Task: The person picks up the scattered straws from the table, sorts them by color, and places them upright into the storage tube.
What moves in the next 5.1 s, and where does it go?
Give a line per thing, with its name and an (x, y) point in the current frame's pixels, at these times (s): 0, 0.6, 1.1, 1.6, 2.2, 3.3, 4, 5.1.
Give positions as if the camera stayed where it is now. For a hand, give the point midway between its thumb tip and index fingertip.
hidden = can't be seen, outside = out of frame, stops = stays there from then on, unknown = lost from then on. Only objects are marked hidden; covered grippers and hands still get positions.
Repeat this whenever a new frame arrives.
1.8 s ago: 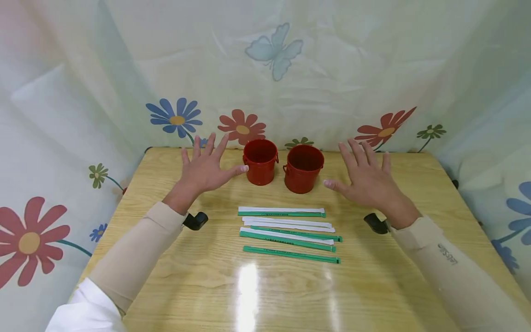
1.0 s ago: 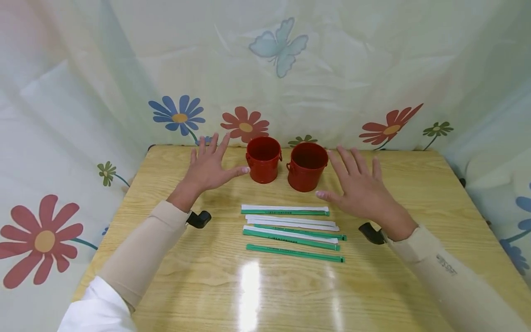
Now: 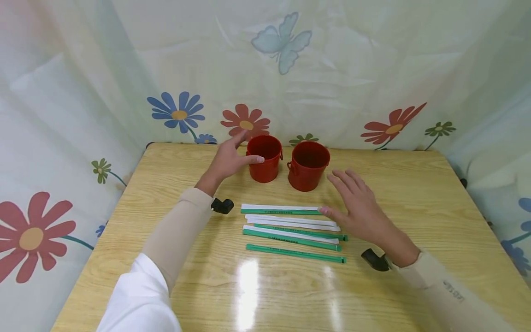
white wrapped straw: (284, 207) (284, 207) (284, 207) (285, 207) (285, 207) (293, 184) (295, 157) (295, 137)
right hand: (335, 192) (333, 194) (333, 197) (331, 205) (329, 208) (332, 206) (317, 196) (308, 181)

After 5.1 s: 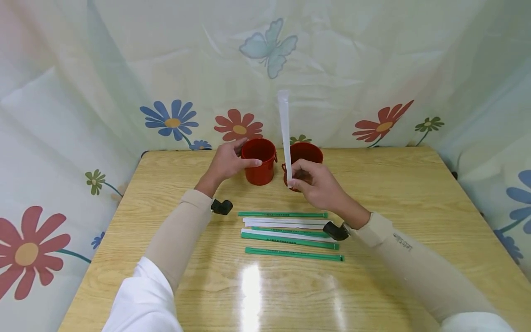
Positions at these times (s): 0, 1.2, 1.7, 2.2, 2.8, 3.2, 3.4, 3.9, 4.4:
white wrapped straw: (286, 139) (281, 124) (265, 102) (259, 99) (264, 135) stops
right hand: (300, 181) (286, 167) (278, 148) (271, 139) (277, 140) (293, 169) (301, 193) (310, 222) (310, 227)

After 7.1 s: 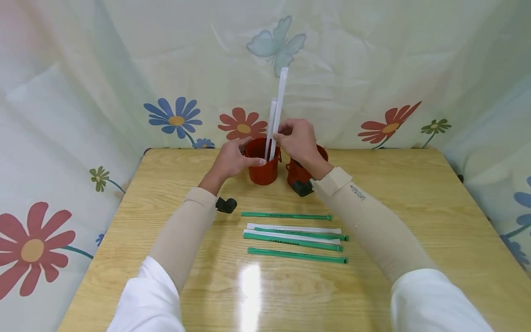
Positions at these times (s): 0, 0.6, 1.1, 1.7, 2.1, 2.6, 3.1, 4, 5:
white wrapped straw: (278, 113) (272, 133) stops
white wrapped straw: (294, 228) (294, 228) (294, 228) (294, 225) (293, 225) (294, 228) (295, 223) (293, 152) (277, 107)
right hand: (286, 135) (296, 161) (312, 220) (319, 237) (319, 239) (314, 231) (319, 227) (303, 171) (283, 127)

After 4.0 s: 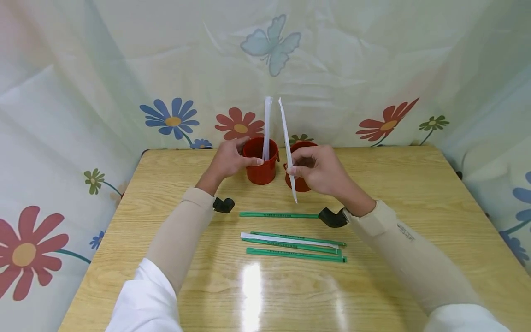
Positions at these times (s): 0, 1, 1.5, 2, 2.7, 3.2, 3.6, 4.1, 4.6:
white wrapped straw: (289, 151) (273, 106) (262, 106) (258, 120) (252, 137) stops
right hand: (300, 170) (279, 126) (271, 125) (268, 134) (279, 156) (304, 234) (306, 241) (307, 240) (303, 237)

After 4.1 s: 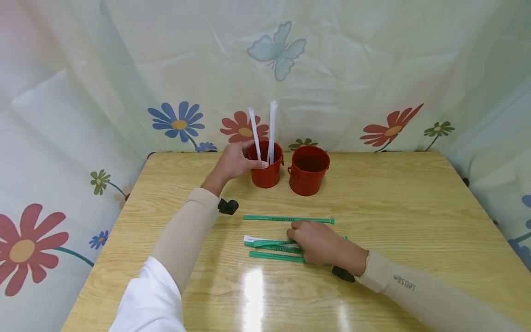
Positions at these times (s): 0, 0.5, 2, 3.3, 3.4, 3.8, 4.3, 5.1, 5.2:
white wrapped straw: (292, 244) (292, 245) (292, 228) (280, 115) (279, 117) (280, 124) (283, 126) (280, 133) (280, 133)
right hand: (311, 244) (307, 241) (312, 232) (286, 128) (286, 131) (287, 134) (289, 138) stops

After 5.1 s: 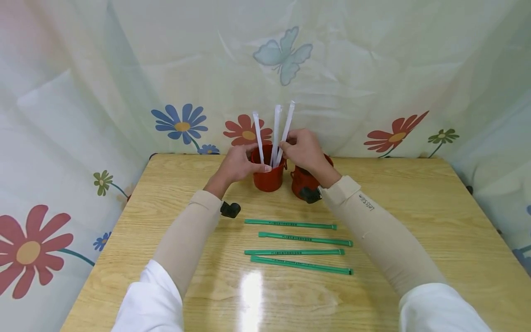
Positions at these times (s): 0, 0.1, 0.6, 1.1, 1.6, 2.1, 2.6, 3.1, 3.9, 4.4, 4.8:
green wrapped straw: (290, 224) (290, 224) (290, 224) (290, 224) (290, 224) (290, 224) (290, 224) (293, 225) (333, 221) (355, 174) (349, 146)
left hand: (280, 156) (280, 156) (279, 156) (275, 151) (286, 152) (322, 159) (326, 162) (323, 162) (322, 162) (324, 158) (325, 158)
right hand: (290, 145) (290, 145) (301, 138) (327, 145) (342, 156) (356, 173) (337, 216) (333, 231) (375, 229) (370, 208) (354, 184)

